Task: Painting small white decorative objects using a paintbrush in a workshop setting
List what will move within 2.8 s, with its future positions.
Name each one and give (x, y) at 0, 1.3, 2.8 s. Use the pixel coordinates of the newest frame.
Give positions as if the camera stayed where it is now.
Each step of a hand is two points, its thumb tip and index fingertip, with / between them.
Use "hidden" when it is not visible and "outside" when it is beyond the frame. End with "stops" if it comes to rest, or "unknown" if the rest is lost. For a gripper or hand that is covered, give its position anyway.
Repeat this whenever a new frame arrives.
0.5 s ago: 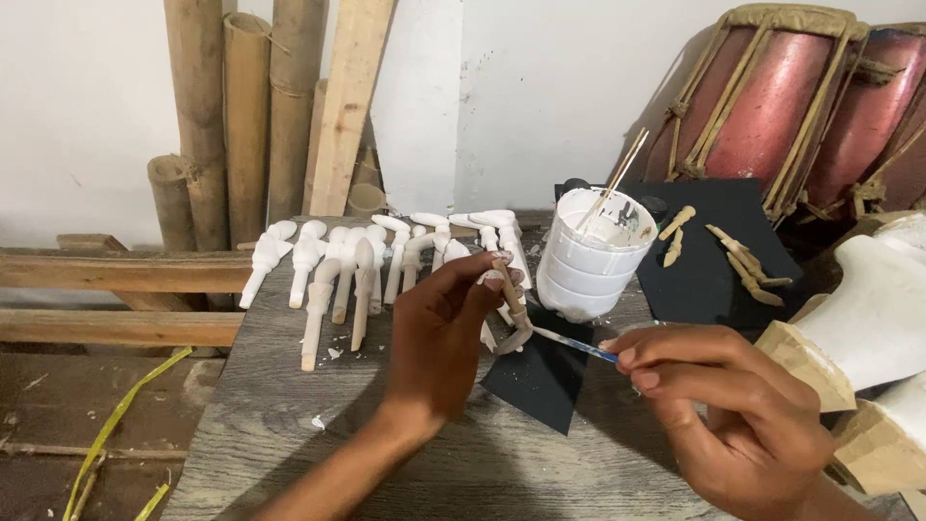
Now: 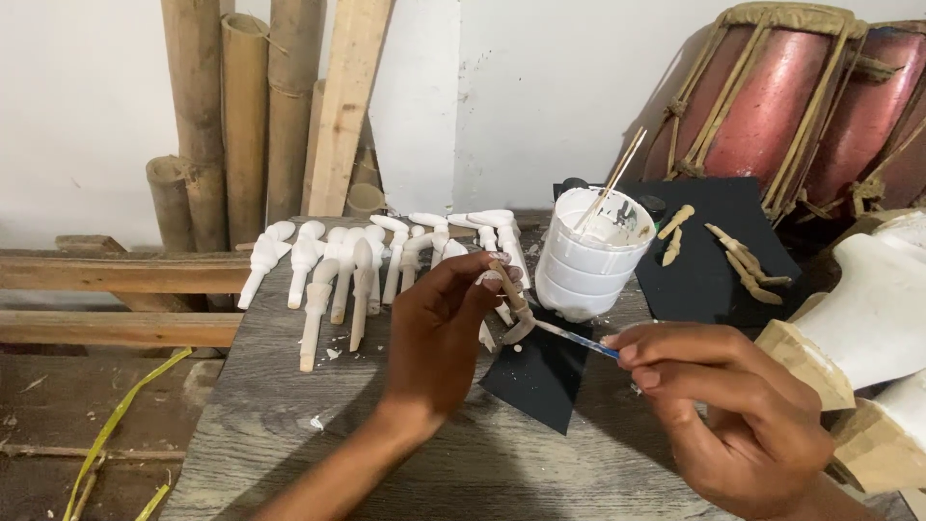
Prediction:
small carved wooden puppet limb: (517, 307) (519, 312) (530, 325)
left hand: (490, 283)/(499, 260) (498, 281)/(513, 277) (523, 309)/(543, 289)
right hand: (652, 378)/(651, 384) (661, 380)/(662, 374) (667, 362)/(671, 357)

